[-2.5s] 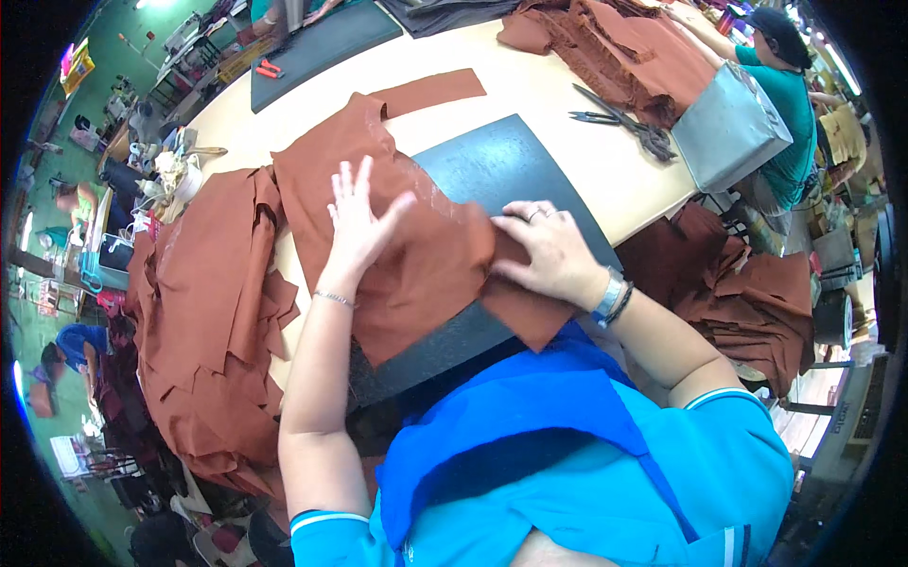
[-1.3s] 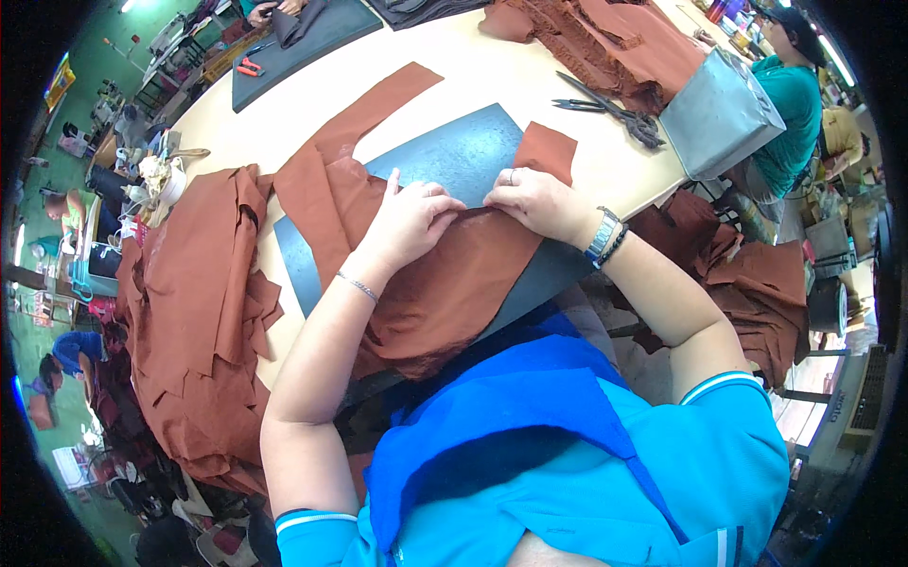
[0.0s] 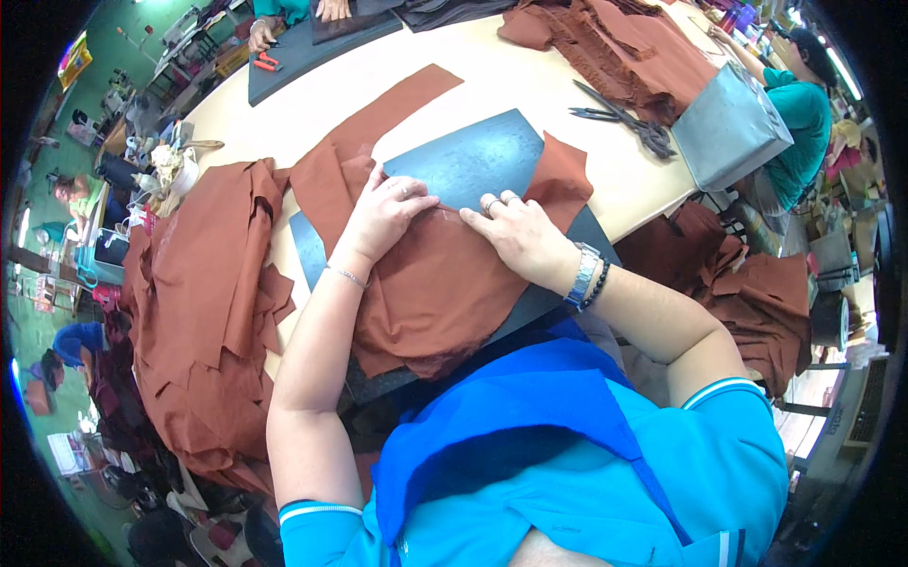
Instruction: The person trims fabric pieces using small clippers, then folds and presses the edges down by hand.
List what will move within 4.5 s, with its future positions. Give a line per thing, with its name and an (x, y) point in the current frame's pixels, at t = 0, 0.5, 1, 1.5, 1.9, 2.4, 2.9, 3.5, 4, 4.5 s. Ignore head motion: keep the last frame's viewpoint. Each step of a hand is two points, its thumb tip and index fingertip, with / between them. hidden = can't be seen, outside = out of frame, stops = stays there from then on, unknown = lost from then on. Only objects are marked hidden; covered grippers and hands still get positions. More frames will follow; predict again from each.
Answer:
rust-brown U-shaped fabric piece: (437, 276) (437, 276) (451, 257) (474, 262) (480, 266) (483, 285) (474, 289) (484, 282) (486, 286) (478, 294)
left hand: (417, 205)/(433, 201) (409, 196)/(410, 184) (436, 308)/(413, 281) (520, 270)/(485, 214) (445, 215)/(443, 193) (479, 184)/(465, 195) (455, 192)/(429, 152) (437, 251)/(434, 240) (438, 260)/(440, 246) (425, 289)/(426, 274)
right hand: (492, 233)/(471, 212) (505, 239)/(496, 226) (518, 158)/(518, 138) (508, 196)/(507, 167) (488, 190)/(474, 159) (480, 273)/(464, 252) (483, 243)/(477, 216) (483, 222)/(468, 199) (482, 226)/(466, 206) (469, 308)/(444, 241)

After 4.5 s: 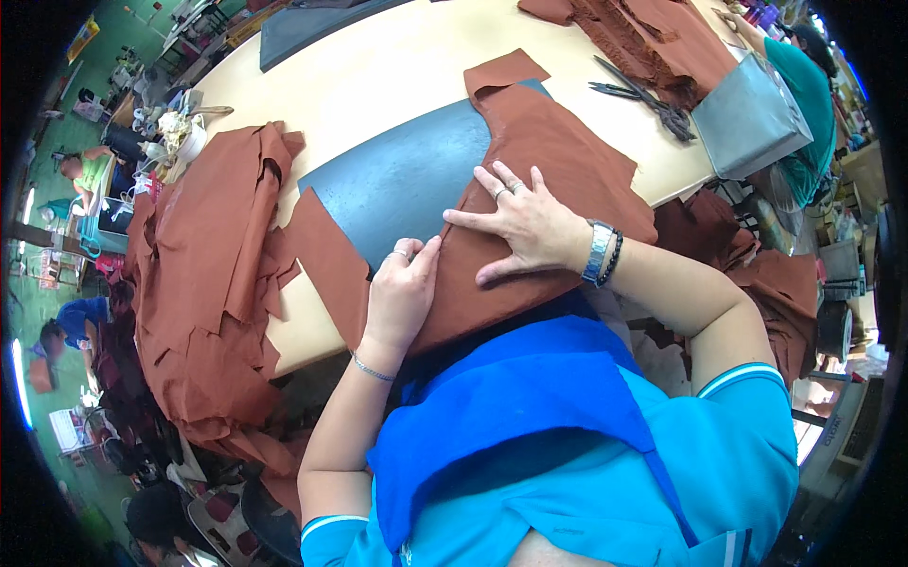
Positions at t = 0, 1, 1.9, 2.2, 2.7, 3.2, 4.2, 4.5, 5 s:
rust-brown U-shaped fabric piece: (490, 262) (489, 272) (482, 285) (477, 288) (474, 285) (473, 284) (476, 280) (478, 278) (494, 249)
left hand: (435, 255)/(436, 240) (432, 266)/(432, 254) (389, 290)/(396, 283) (371, 292)/(380, 286) (370, 285)/(374, 281) (368, 275)/(345, 276) (378, 280)/(385, 277) (373, 278)/(386, 275) (393, 345)/(349, 330)
right hand: (480, 277)/(457, 207) (464, 275)/(451, 221) (452, 322)/(419, 268) (450, 330)/(413, 270) (454, 339)/(398, 279) (448, 326)/(422, 286) (447, 318)/(424, 265) (436, 326)/(410, 269) (474, 297)/(456, 231)

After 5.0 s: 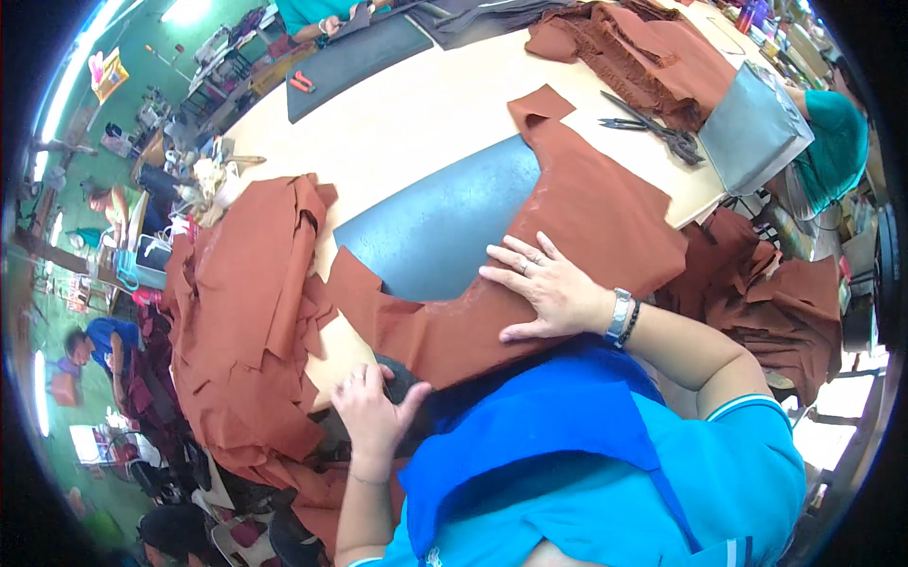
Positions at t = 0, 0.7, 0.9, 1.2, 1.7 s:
rust-brown U-shaped fabric piece: (518, 291) (262, 480) outside outside hidden
left hand: (428, 383)/(386, 370) (210, 539)/(208, 521) outside outside (268, 494)/(263, 508)
right hand: (502, 336)/(482, 276) (490, 223)/(481, 189) (491, 229)/(479, 198) (496, 232)/(484, 201) (494, 233)/(483, 204)

